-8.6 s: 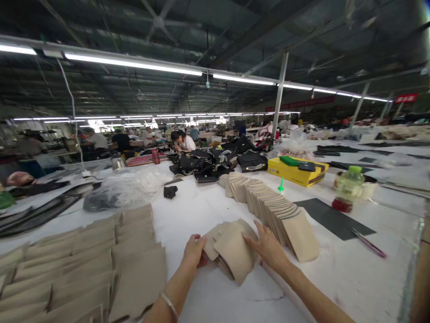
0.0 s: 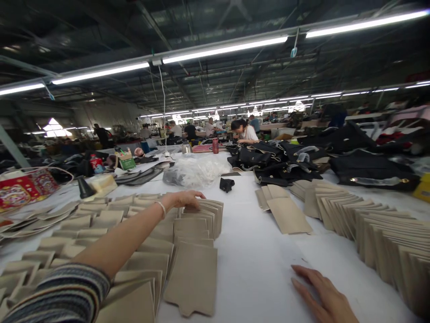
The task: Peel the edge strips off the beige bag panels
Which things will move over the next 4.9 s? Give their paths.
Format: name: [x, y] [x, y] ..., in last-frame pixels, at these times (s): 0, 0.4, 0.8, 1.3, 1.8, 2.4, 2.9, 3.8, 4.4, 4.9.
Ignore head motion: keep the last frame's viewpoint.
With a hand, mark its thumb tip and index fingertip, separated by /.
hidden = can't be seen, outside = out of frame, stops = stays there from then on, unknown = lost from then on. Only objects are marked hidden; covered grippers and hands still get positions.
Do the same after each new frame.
overlapping row of beige panels: [199, 229] [197, 228] [194, 233] [214, 249] outside outside stops
beige bag panel with tab: [193, 278] [193, 278] [191, 284] [224, 314] outside hidden hidden hidden hidden hidden
left hand: [203, 204]/[204, 204] [197, 212]/[198, 210] [197, 214]/[198, 210] [214, 231]/[218, 220] outside/[196, 284] outside unknown

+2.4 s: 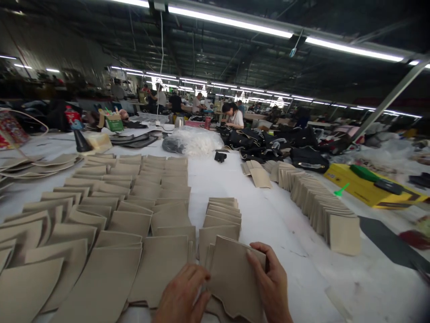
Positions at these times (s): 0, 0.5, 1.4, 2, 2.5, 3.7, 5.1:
beige bag panel with tab: [235, 278] outside outside outside outside outside outside
left hand: [203, 290]/[208, 280] [192, 304]/[193, 319] outside [183, 312]/[181, 318] [199, 314]/outside outside outside
right hand: [251, 249]/[253, 248] [215, 301]/[214, 302] outside outside outside outside outside

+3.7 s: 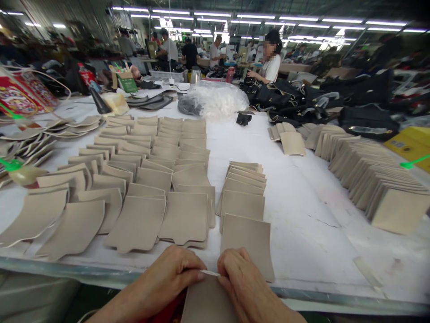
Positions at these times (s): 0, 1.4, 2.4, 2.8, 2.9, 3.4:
beige bag panel with tab: [209, 301] [218, 311] [227, 319] [228, 318] [228, 319] [216, 308]
left hand: [203, 275]/[202, 292] [215, 281]/[213, 299] [227, 291]/[225, 302] [224, 286]/[220, 303] [224, 287]/[219, 303] [204, 279]/[203, 293]
right hand: [228, 273]/[224, 284] [229, 290]/[223, 286] [231, 296]/[240, 302] [241, 297]/[248, 308] [241, 296]/[244, 305] [236, 290]/[241, 306]

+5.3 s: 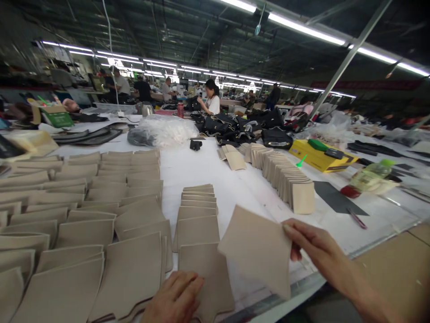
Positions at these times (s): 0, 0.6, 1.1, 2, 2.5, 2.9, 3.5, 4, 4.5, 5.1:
beige bag panel with tab: [257, 249] [262, 217] stops
left hand: [192, 300]/[201, 283] [199, 303]/[209, 286] [201, 301]/[211, 286] [201, 301]/[211, 287] [202, 300]/[212, 286] [203, 303]/[212, 287] [203, 303]/[212, 286] [203, 302]/[213, 286] [207, 293]/[215, 285] [209, 275]/[222, 272]
right hand: [281, 227]/[285, 247] [214, 261]/[224, 266] [230, 270]/[227, 272] [226, 270]/[225, 271] [224, 268]/[225, 271] [226, 268]/[225, 270] [223, 266]/[225, 271] [224, 267]/[225, 271] [230, 266]/[231, 272] [224, 263]/[230, 274]

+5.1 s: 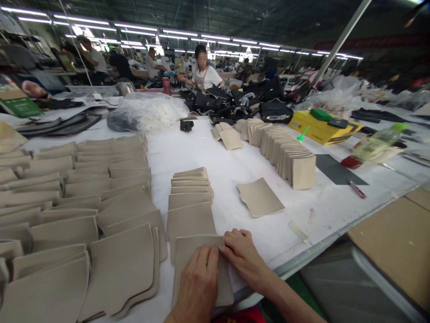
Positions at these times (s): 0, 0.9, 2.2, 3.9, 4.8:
left hand: [205, 261]/[219, 256] [209, 254]/[214, 259] [208, 256]/[213, 258] [221, 284]/[226, 277] [204, 257]/[212, 258]

